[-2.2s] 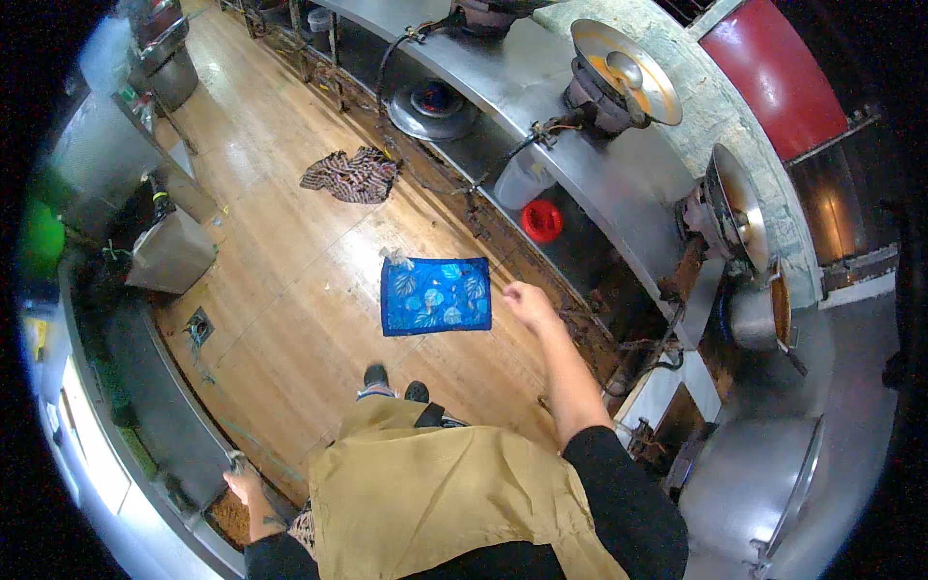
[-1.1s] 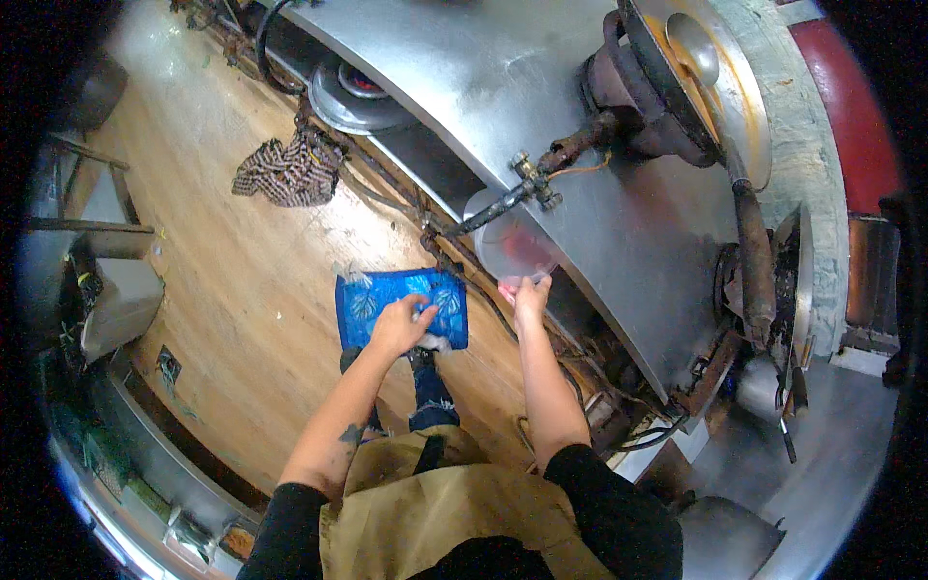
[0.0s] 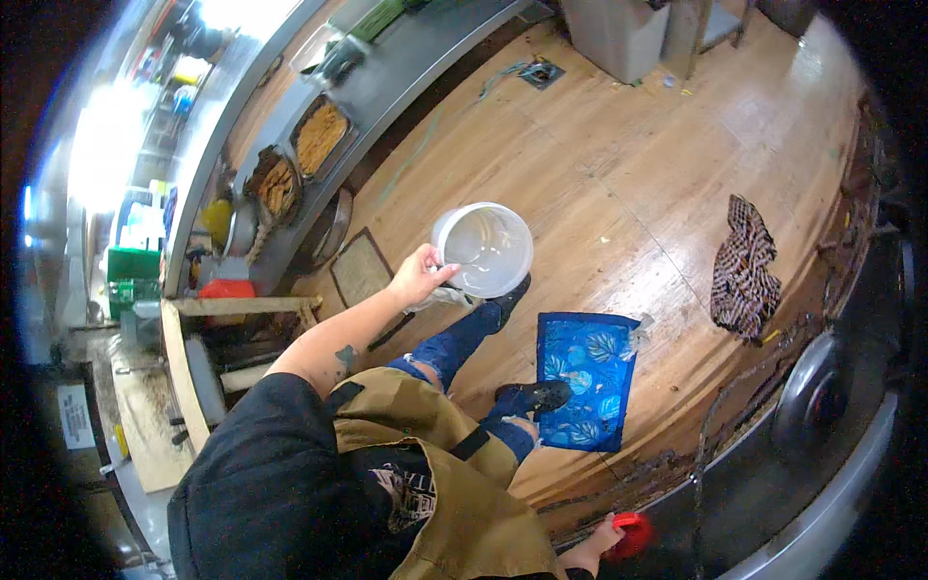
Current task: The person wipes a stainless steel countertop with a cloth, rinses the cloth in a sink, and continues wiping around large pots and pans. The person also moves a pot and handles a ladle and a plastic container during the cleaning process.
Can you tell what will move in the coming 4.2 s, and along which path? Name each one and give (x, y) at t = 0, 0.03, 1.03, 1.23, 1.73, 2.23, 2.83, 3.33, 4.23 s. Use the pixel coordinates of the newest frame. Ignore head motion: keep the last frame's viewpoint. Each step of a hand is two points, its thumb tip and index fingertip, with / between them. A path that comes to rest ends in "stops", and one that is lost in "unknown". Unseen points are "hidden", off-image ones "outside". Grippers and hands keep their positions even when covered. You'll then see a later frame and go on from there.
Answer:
clear plastic container: (483, 249) (471, 248) (236, 271) (220, 312) (263, 394) (247, 390) (256, 390) (238, 321) (309, 242)
red plastic lid: (628, 535) (626, 535) (378, 69) (263, 95) (290, 145) (275, 149) (274, 159) (326, 128) (484, 119)
grey and navy wiping cloth: (442, 299) (434, 299) (285, 322) (275, 350) (312, 411) (293, 405) (299, 411) (274, 357) hidden
left hand: (460, 270)/(445, 265) (450, 269)/(434, 265) (261, 296)/(272, 309) (251, 340)/(261, 348) (288, 414)/(305, 420) (274, 411)/(287, 414) (280, 412)/(294, 418) (263, 340)/(268, 352) (338, 256)/(335, 264)
right hand: (582, 523)/(591, 536) (581, 524)/(589, 537) (378, 117)/(382, 85) (284, 121)/(274, 99) (297, 158)/(303, 136) (281, 155)/(285, 134) (280, 166)/(284, 146) (322, 139)/(333, 117) (452, 135)/(478, 115)

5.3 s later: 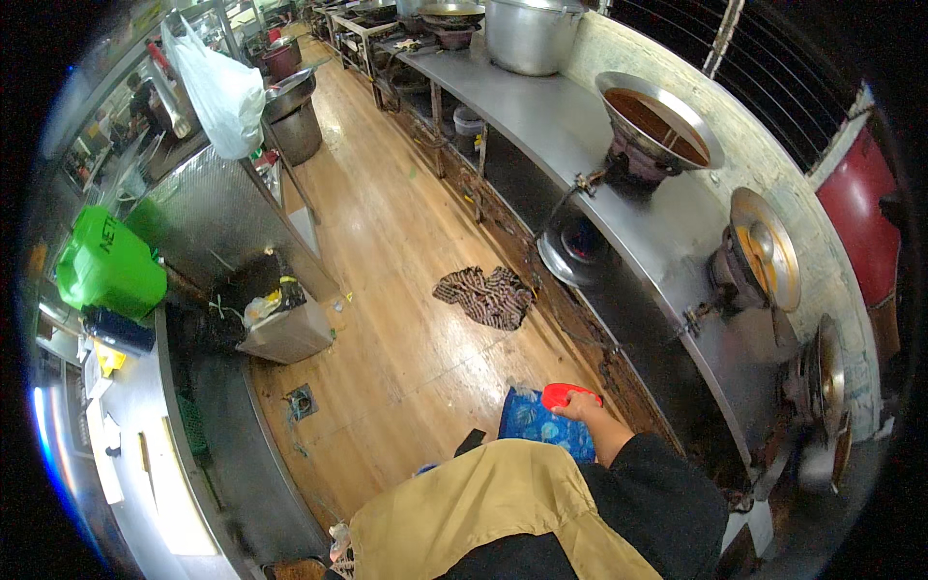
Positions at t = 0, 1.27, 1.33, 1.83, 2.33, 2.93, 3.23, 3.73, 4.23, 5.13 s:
red plastic lid: (570, 397) (459, 131) (460, 129) (463, 141) hidden hidden hidden hidden hidden hidden
grey and navy wiping cloth: hidden hidden hidden (338, 166) (467, 97) (523, 107) (502, 104) (592, 109) (515, 94) (530, 95)
left hand: (345, 513)/(334, 520) (307, 276)/(291, 290) (305, 280)/(290, 294) (336, 163)/(331, 166) (440, 80)/(443, 81) (446, 100)/(434, 100) (448, 105)/(435, 100) (449, 105)/(435, 111) (449, 106)/(435, 112) (411, 100)/(400, 96)
right hand: (550, 411)/(569, 399) (449, 147)/(457, 139) (451, 141)/(459, 134) (461, 143)/(471, 139) (468, 92)/(477, 102) (513, 110)/(518, 107) (491, 103)/(500, 99) (588, 104)/(599, 105) (506, 95)/(514, 91) (527, 97)/(529, 95)

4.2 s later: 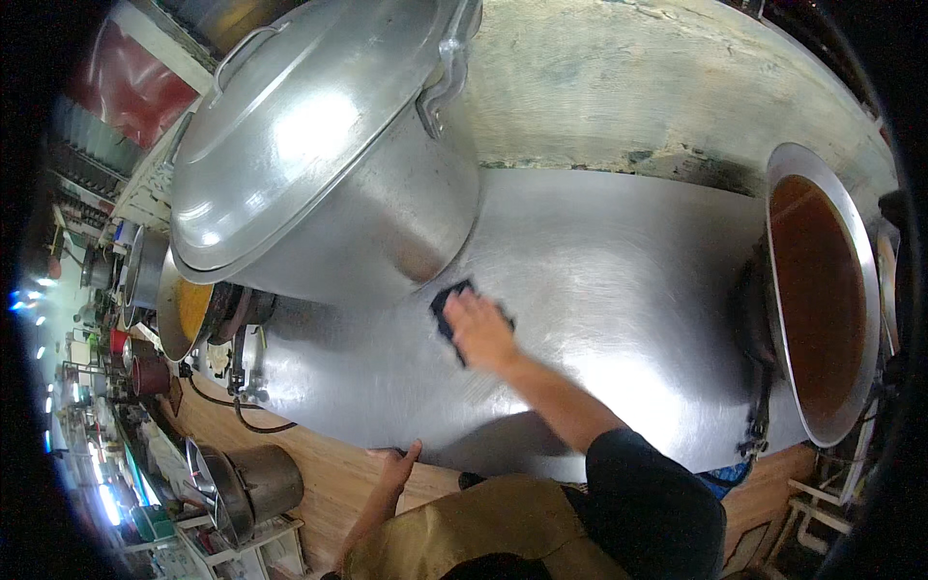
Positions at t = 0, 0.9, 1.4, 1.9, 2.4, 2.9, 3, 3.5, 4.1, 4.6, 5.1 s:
grey and navy wiping cloth: (464, 316) (489, 292) (458, 379) (575, 335) (528, 436) (420, 422) (368, 412) (403, 395) (489, 294) (534, 219) (513, 27)
left hand: (419, 443)/(397, 437) (372, 487)/(346, 482) (382, 481)/(363, 475) (367, 496)/(351, 490) (353, 492)/(338, 482) (361, 546)/(351, 545) (366, 550)/(356, 549) (349, 496)/(340, 488) (358, 456)/(344, 443) (342, 432)/(337, 420) (318, 397)/(314, 384)
right hand: (457, 337)/(454, 308) (490, 303)/(486, 291) (470, 392)/(459, 383) (552, 357)/(566, 328) (521, 461)/(527, 436) (412, 443)/(411, 416) (373, 435)/(358, 408) (419, 393)/(424, 370) (497, 307)/(496, 290) (535, 227)/(536, 220) (478, 24)/outside

